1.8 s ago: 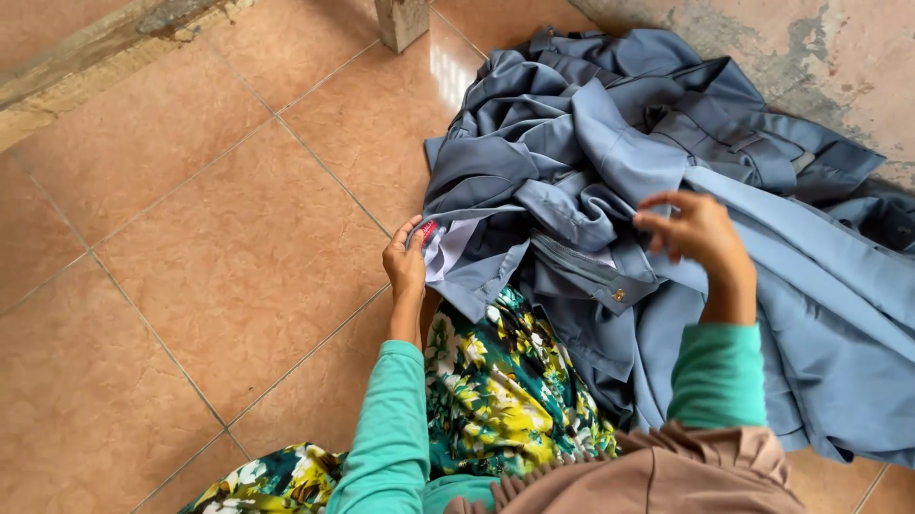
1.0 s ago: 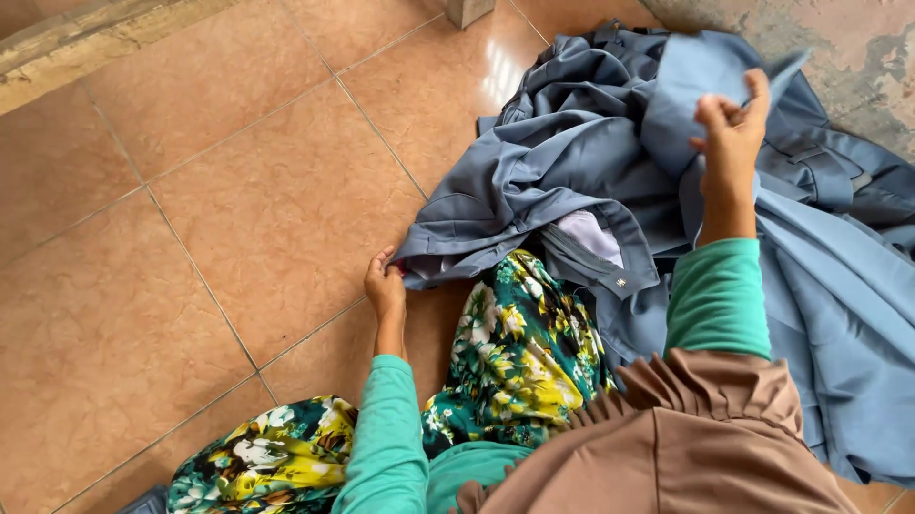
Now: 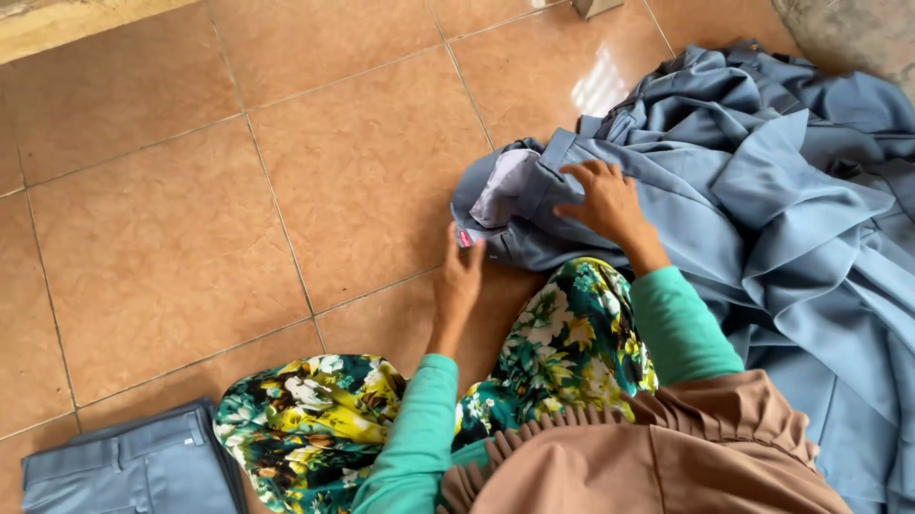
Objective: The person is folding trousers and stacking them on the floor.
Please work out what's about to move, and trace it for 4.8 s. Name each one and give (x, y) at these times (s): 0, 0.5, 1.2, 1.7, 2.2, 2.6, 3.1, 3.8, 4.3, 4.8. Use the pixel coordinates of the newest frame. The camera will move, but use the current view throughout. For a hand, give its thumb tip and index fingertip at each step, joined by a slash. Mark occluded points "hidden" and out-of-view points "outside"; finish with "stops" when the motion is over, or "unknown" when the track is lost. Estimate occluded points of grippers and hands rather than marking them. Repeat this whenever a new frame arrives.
blue-grey trousers: (615, 207) (589, 184) (566, 229) (494, 226) (419, 247) (423, 242) (403, 235) (302, 264) (288, 245) (280, 195)
left hand: (480, 237)/(455, 224) (462, 202)/(460, 196) (426, 254)/(403, 270) (288, 249)/(305, 263) (212, 305)/(236, 319) (294, 293)/(318, 321) (295, 284)/(320, 297) (308, 296)/(351, 305) (281, 240)/(304, 251) (164, 205)/(202, 205)
right hand: (559, 213)/(561, 169) (589, 94)/(606, 95) (437, 298)/(442, 293) (469, 276)/(473, 277) (422, 281)/(426, 279) (419, 298)/(424, 286) (447, 289)/(452, 290) (444, 273)/(444, 267) (462, 256)/(466, 262) (462, 202)/(456, 207)

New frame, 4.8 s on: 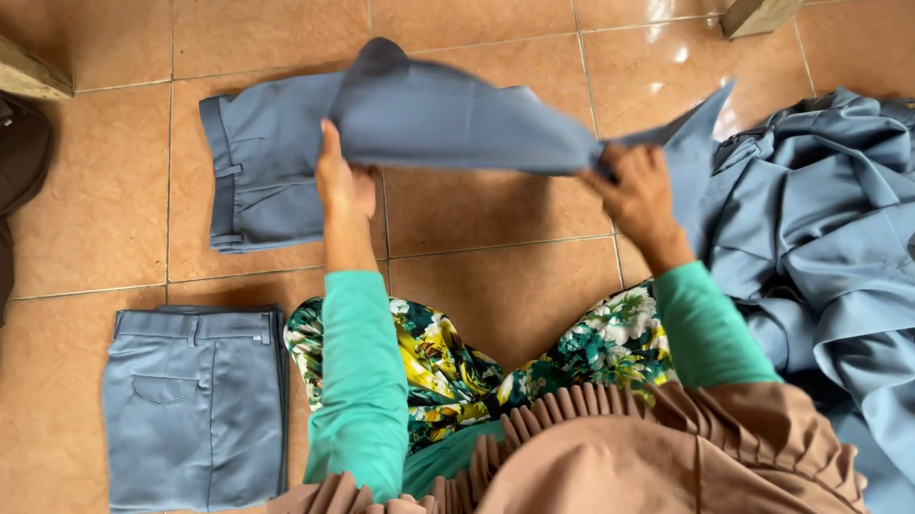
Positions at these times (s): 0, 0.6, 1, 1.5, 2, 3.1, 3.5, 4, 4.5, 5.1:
blue-grey trousers: (422, 126) (401, 200) (401, 201) (415, 199) (410, 193) (413, 189) (410, 188) (408, 186) (405, 186) (470, 188)
left hand: (321, 110)/(339, 122) (342, 243)/(334, 256) (450, 256)/(442, 243) (433, 260)/(427, 252) (445, 187)/(455, 158) (454, 258)/(452, 248) (432, 269)/(432, 254) (428, 260)/(429, 258) (469, 237)/(453, 212) (568, 242)/(560, 224)
right hand: (593, 174)/(582, 179) (608, 252)/(587, 225) (602, 239)/(588, 217) (646, 236)/(651, 205) (611, 226)/(614, 210) (619, 208)/(632, 192) (617, 203)/(622, 205) (615, 200)/(623, 198) (607, 219)/(630, 215) (744, 182)/(835, 116)

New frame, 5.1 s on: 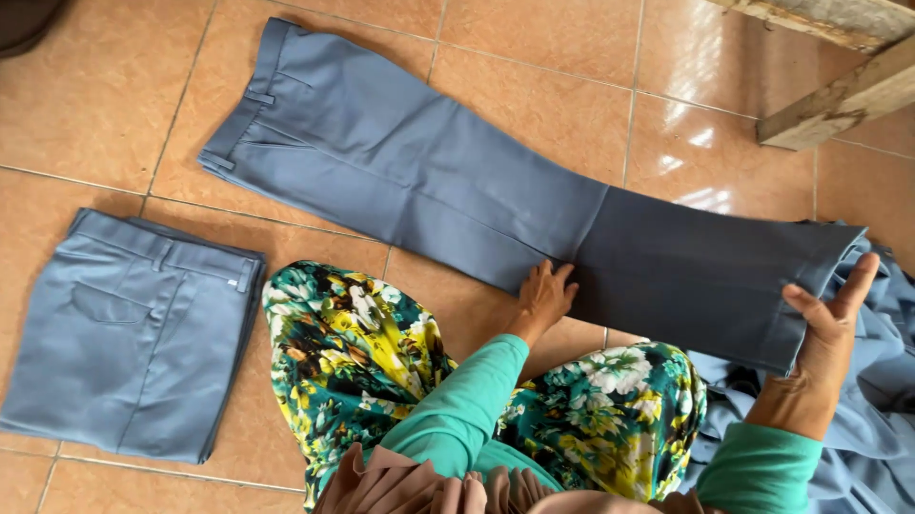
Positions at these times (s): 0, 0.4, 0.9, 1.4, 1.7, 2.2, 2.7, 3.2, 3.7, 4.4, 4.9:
blue-grey trousers: (515, 207) (500, 210) (450, 189) (463, 197) (476, 200) (478, 198) (478, 198) (474, 207) (542, 247) (502, 240) (517, 233)
left hand: (576, 286)/(571, 266) (617, 323)/(627, 301) (551, 287)/(554, 310) (477, 251)/(458, 237) (509, 250)/(508, 223) (518, 206)/(510, 178) (522, 204)/(521, 179) (496, 256)/(487, 232) (583, 266)/(591, 281) (446, 225)/(433, 210) (443, 238)/(432, 207)
right hand: (782, 288)/(874, 255) (686, 199)/(777, 148) (592, 244)/(614, 230) (622, 288)/(654, 274) (611, 271)/(629, 252) (617, 241)/(639, 229) (619, 234)/(637, 213) (635, 270)/(641, 262) (613, 234)/(630, 209) (546, 277)/(548, 261) (558, 280)/(563, 253)

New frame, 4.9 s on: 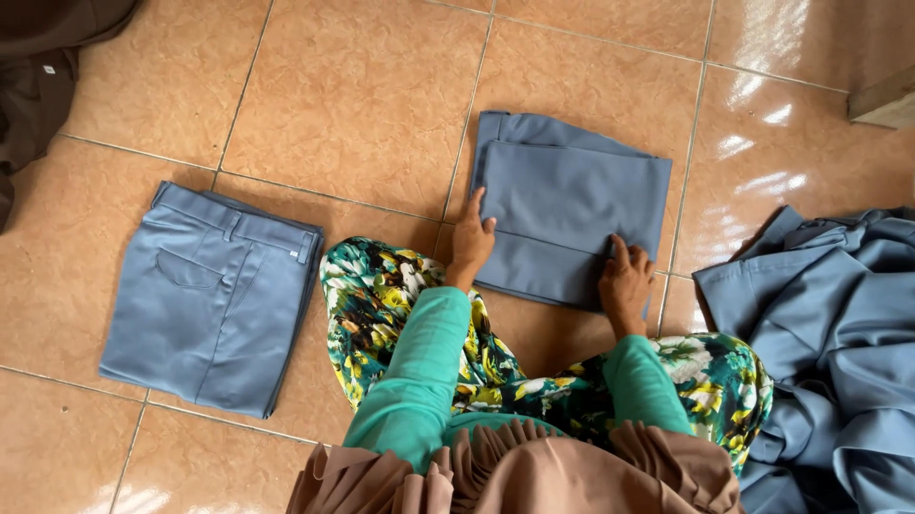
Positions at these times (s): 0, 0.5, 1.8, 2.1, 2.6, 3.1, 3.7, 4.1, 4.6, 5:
blue-grey trousers: (568, 214) (569, 217) (569, 217) (569, 217) (569, 217) (569, 217) (571, 238) (522, 243) (549, 204) (547, 196)
left hand: (491, 218)/(481, 186) (515, 226)/(511, 199) (524, 223)/(518, 194) (523, 224)/(517, 194) (521, 222)/(514, 194) (519, 225)/(512, 198) (509, 251)/(487, 247) (489, 251)/(480, 242) (579, 214)/(589, 219) (540, 243)/(547, 249)
right hand: (609, 263)/(615, 236) (572, 240)/(578, 218) (606, 153)/(615, 154) (623, 142)/(644, 180) (564, 202)/(575, 171) (598, 258)/(620, 228) (564, 336)/(593, 274) (592, 322)/(579, 275) (598, 274)/(593, 272) (602, 269)/(603, 257)

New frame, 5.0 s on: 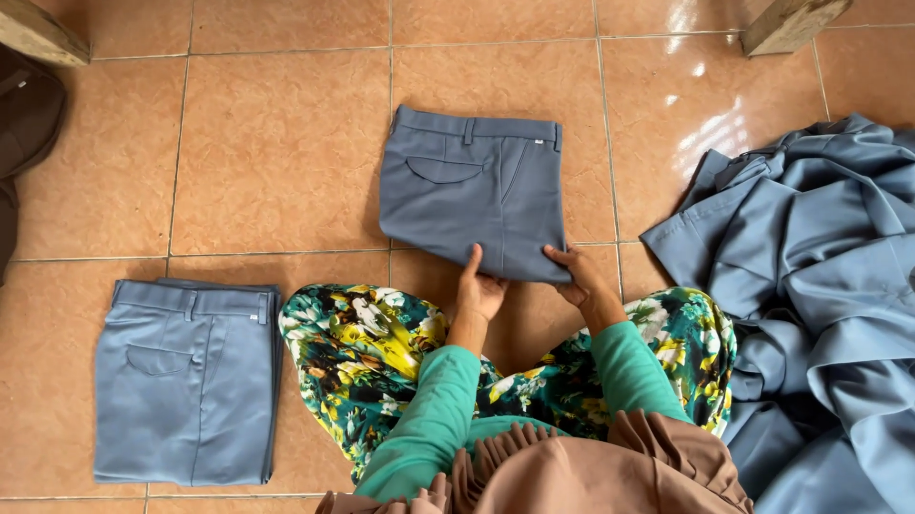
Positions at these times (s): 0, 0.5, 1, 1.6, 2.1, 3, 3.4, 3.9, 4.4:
blue-grey trousers: (475, 194) (481, 208) (475, 202) (475, 202) (475, 202) (474, 212) (468, 222) (474, 222) (421, 217)
left hand: (475, 240)/(489, 243) (400, 253)/(378, 241) (470, 225)/(465, 200) (489, 193)/(482, 166) (464, 190)/(446, 168) (531, 290)/(520, 308) (516, 313)/(511, 325) (466, 289)/(462, 308) (348, 262)/(354, 250)
right hand: (546, 248)/(546, 237) (567, 264)/(574, 245) (512, 233)/(528, 206) (495, 194)/(508, 164) (522, 188)/(536, 161) (541, 194)/(545, 176) (545, 187)/(551, 141) (547, 217)/(563, 196) (511, 167)/(513, 171)

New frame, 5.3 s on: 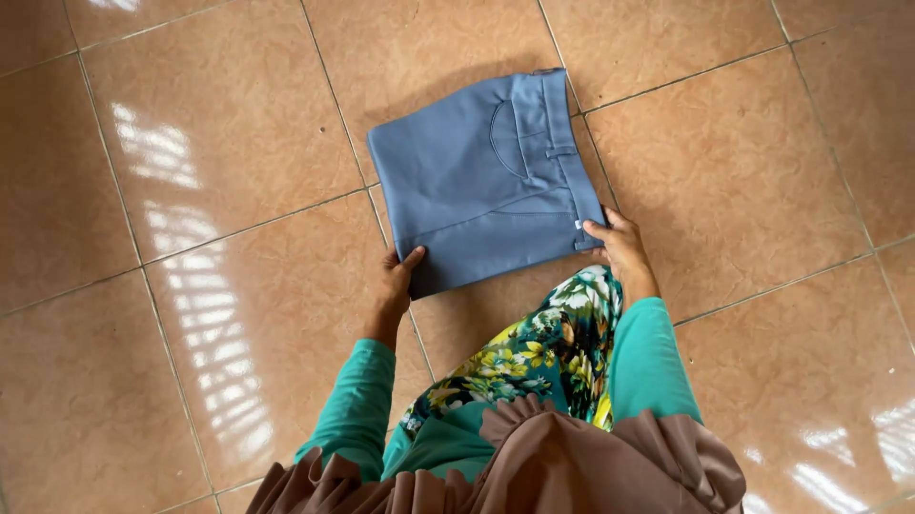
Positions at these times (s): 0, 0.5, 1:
left hand: (425, 245)/(417, 245) (490, 241)/(473, 207) (534, 245)/(520, 209)
right hand: (579, 223)/(593, 205) (561, 232)/(579, 197) (566, 243)/(588, 210)

